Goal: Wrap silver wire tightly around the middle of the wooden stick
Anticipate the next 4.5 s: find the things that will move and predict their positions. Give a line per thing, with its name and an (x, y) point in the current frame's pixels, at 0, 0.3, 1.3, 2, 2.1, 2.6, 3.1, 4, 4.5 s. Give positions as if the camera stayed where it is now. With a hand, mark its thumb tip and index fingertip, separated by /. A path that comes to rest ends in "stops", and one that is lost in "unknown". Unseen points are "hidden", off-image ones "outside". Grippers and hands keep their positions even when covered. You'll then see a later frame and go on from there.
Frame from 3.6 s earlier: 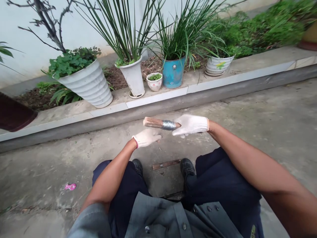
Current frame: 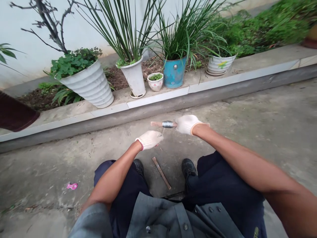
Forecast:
wooden stick wrapped with silver wire: (177, 125) (175, 124) (177, 126) (180, 134) (179, 147) (178, 132) (175, 122) (176, 126) (179, 127)
bare wooden stick: (161, 173) (160, 173) (154, 173) (153, 173) (153, 173) (154, 171) (152, 169) (152, 166) hidden
left hand: (163, 138)/(159, 144) (160, 135)/(157, 141) (164, 137)/(160, 144) (162, 135)/(162, 139) (163, 136)/(164, 138) (164, 142)/(160, 147) (162, 135)/(160, 140) (162, 140)/(160, 146) unknown
right hand: (177, 130)/(179, 129) (172, 133)/(178, 131) (175, 130)/(177, 129) (179, 147)/(177, 144) (184, 156)/(185, 153) (177, 139)/(178, 136) (170, 132)/(173, 130) (176, 130)/(179, 129) (175, 139)/(177, 137)

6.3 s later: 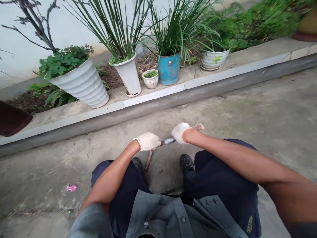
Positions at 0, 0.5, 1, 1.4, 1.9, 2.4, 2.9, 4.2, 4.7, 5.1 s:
wooden stick wrapped with silver wire: (177, 137) (171, 120) (177, 143) (176, 131) (171, 120) (177, 144) (172, 121) (171, 120) (179, 136) (174, 129)
bare wooden stick: (149, 159) (147, 157) (148, 161) (151, 157) (151, 157) (150, 155) (149, 155) (149, 152) (149, 155) (151, 153)
left hand: (160, 144)/(155, 149) (157, 132)/(156, 138) (157, 134)/(160, 135) (160, 138)/(156, 144) (158, 131)/(157, 136) (158, 134)/(156, 139) (158, 132)/(156, 139) (158, 131)/(156, 137) (157, 132)/(159, 135) (159, 139)/(156, 145)
right hand: (180, 143)/(178, 140) (169, 129)/(175, 128) (181, 153)/(180, 148) (179, 136)/(178, 134) (168, 128)/(174, 126) (183, 149)/(184, 146) (170, 126)/(175, 125) (169, 125)/(176, 125) (180, 149)/(181, 145) unknown

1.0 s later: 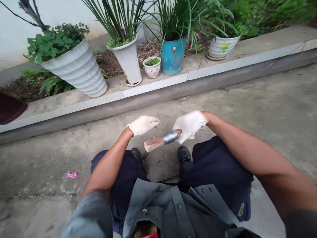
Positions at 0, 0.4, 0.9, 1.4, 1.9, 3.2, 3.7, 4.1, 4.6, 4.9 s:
wooden stick wrapped with silver wire: (177, 134) (176, 123) (172, 111) (177, 136) (173, 112) (172, 111) (179, 127) (175, 121) (171, 114) (177, 117)
bare wooden stick: (147, 151) (150, 148) (150, 148) (149, 146) (149, 145) (148, 142) (148, 145) (150, 144) (148, 143) (150, 145)
left hand: (157, 125)/(159, 127) (159, 130)/(156, 135) (158, 122)/(157, 127) (158, 126)/(156, 131) (158, 123)/(155, 130) (158, 122)/(156, 129) (157, 123)/(158, 127) (159, 130)/(155, 136) (158, 122)/(155, 129) (157, 124)/(158, 127)
right hand: (180, 144)/(180, 140) (179, 128)/(178, 125) (169, 119)/(175, 118) (183, 141)/(184, 138) (171, 118)/(176, 117) (170, 117)/(176, 117) (181, 140)/(181, 136) unknown

